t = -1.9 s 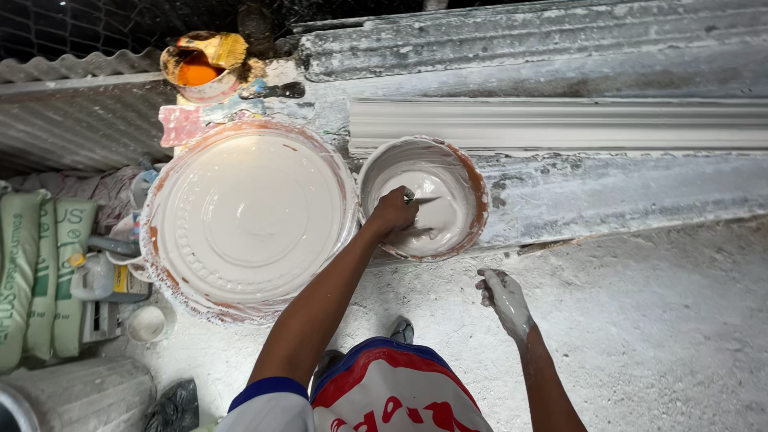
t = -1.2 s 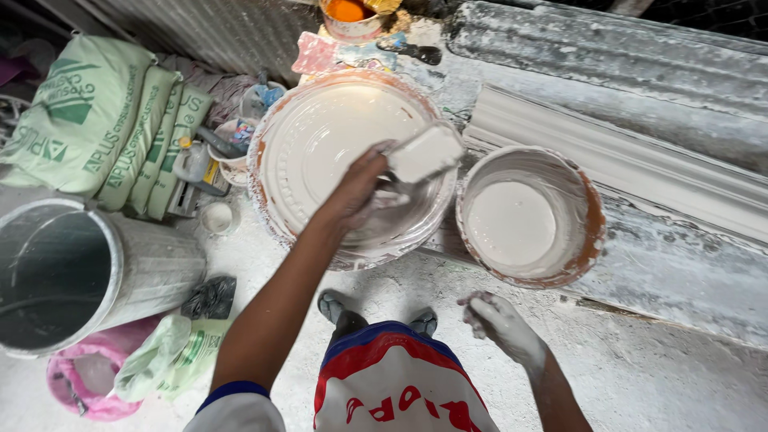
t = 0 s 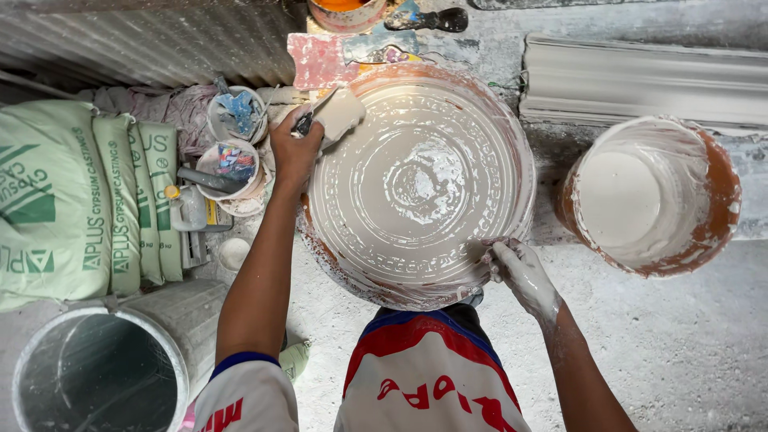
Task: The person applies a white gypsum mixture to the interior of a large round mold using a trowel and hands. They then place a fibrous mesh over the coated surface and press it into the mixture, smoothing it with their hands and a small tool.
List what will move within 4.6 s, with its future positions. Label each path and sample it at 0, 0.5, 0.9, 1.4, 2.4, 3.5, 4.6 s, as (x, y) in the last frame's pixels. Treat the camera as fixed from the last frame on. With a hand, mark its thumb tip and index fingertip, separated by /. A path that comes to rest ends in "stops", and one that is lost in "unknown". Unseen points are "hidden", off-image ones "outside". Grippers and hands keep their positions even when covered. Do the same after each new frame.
large round mold: (418, 186) (407, 185) (407, 185) (407, 185) (412, 202) (381, 191) (390, 174)
black-handled plaster scoop trowel: (335, 115) (408, 84) (465, 120) (477, 228) (298, 255) (358, 80) (377, 174)
left hand: (320, 124)/(312, 108) (395, 89)/(386, 66) (455, 124)/(451, 99) (465, 241)/(466, 210) (309, 280)/(292, 254) (365, 110)/(359, 78) (391, 200)/(375, 175)
right hand: (499, 246)/(486, 247) (525, 258)/(512, 257) (526, 264)/(512, 259) (507, 266)/(498, 261) (499, 269)/(488, 268) (497, 284)/(492, 268) (490, 246)/(476, 240)

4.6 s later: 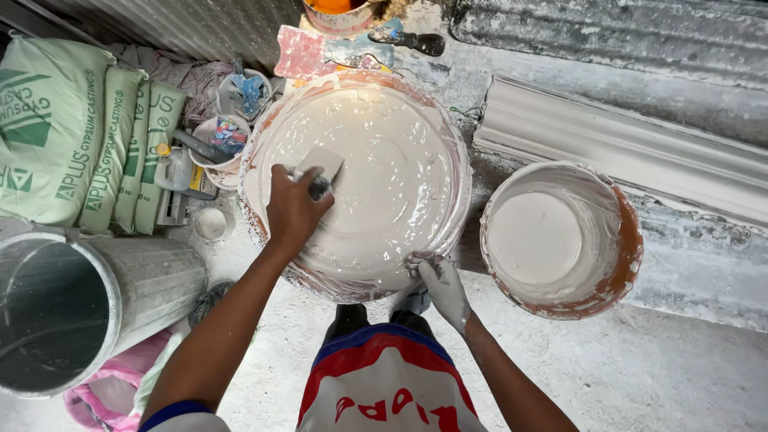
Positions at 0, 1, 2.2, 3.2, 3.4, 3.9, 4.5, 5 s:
large round mold: (355, 184) (358, 179) (358, 179) (387, 181) (390, 181) (402, 187) (403, 184) (412, 194)
black-handled plaster scoop trowel: (319, 169) (484, 296) (678, 274) hidden hidden hidden hidden hidden
left hand: (328, 197)/(317, 169) (462, 295)/(465, 274) (653, 297)/(637, 284) (275, 264)/(274, 252) (287, 267)/(284, 256) (326, 304)/(335, 297) (300, 293)/(310, 288) (292, 296)/(304, 280)
right hand: (420, 264)/(411, 258) (536, 345)/(529, 332) (646, 429)/(634, 413) (416, 272)/(432, 232) (380, 284)/(396, 248) (306, 277)/(310, 242) (259, 248)/(275, 213) (254, 153)/(277, 129)

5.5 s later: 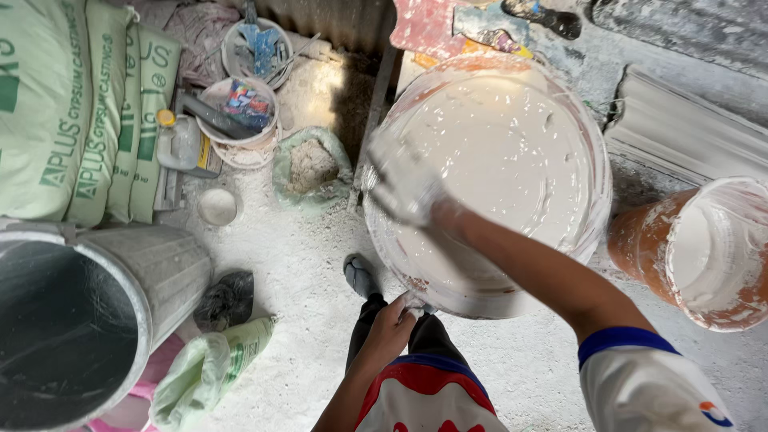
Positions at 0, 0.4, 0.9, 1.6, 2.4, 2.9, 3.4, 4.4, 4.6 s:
left hand: (413, 310)/(415, 288) (422, 309)/(421, 289) (430, 309)/(427, 289) (429, 318)/(431, 297) (429, 323)/(432, 310) (405, 288)/(405, 277) (405, 268)/(403, 263) (397, 272)/(391, 271) (397, 271)/(389, 270)
right hand: (377, 188)/(378, 141) (444, 75)/(470, 44) (565, 123)/(609, 115) (600, 253)/(577, 251) (580, 271)/(564, 252) (593, 266)/(593, 252) (520, 129)/(548, 95) (512, 27)/outside (419, 25)/outside

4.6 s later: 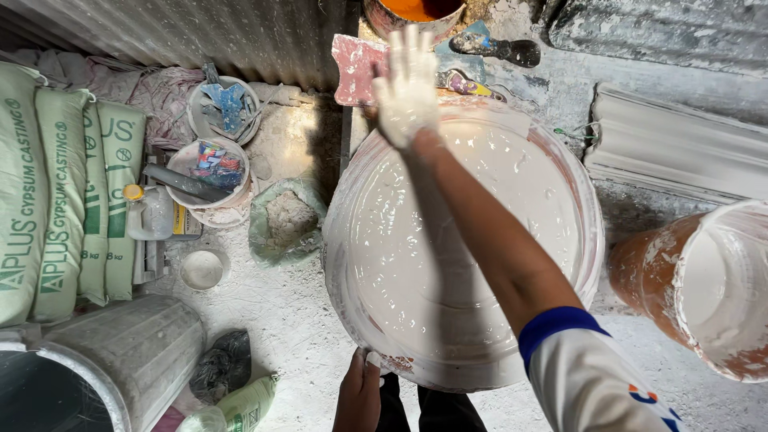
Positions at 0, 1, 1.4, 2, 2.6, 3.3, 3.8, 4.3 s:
large round mold: (463, 242) (467, 238) (456, 236) (432, 224) (432, 215) (430, 210) (462, 230) (459, 230)
left hand: (373, 352)/(368, 345) (369, 375)/(369, 343) (321, 405)/(316, 379) outside outside outside/(325, 411) (313, 404)/(298, 377) (301, 387)/(285, 365)
right hand: (374, 91)/(389, 48) (310, 237)/(304, 178) (342, 386)/(332, 323) (506, 394)/(532, 347) (538, 340)/(558, 302) (545, 226)/(591, 202) (433, 139)/(457, 103) (527, 75)/(506, 110)

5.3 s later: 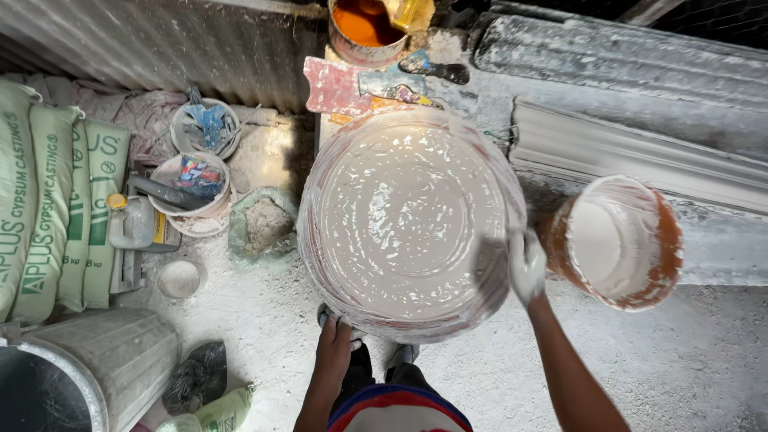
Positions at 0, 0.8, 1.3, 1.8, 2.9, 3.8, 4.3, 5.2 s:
large round mold: (412, 223) (415, 211) (418, 221) (250, 186) stops
bundle of white fibers: hidden hidden hidden hidden (98, 345) (98, 345) (91, 334) (28, 344)
left hand: (345, 318)/(350, 311) (344, 312)/(346, 318) (344, 312)/(347, 318) (301, 371)/(300, 361) outside (14, 359)/(8, 383) (19, 321)/outside outside
right hand: (520, 235)/(513, 235) (504, 278)/(503, 294) (505, 274)/(503, 290) (529, 284)/(522, 290) (135, 319)/(129, 304) outside outside outside

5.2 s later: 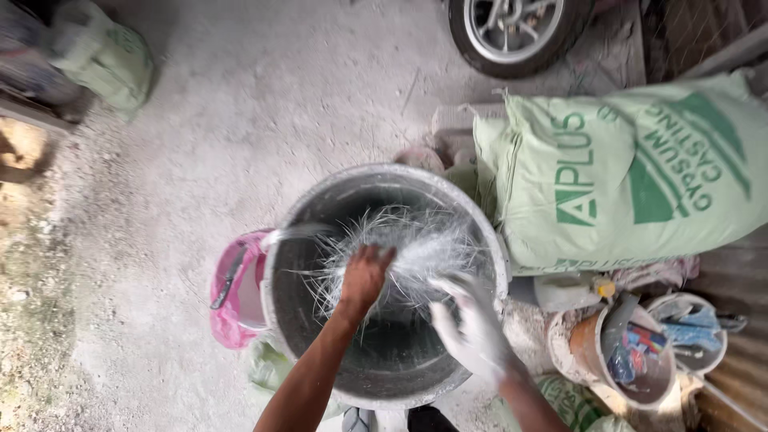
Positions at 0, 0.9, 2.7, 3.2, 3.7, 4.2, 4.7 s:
bundle of white fibers: (402, 258) (449, 279) outside outside outside outside outside
left hand: (376, 266)/(393, 246) (448, 430)/(431, 303) outside outside outside outside outside
right hand: (434, 312)/(432, 279) (452, 311)/(459, 278) outside unknown

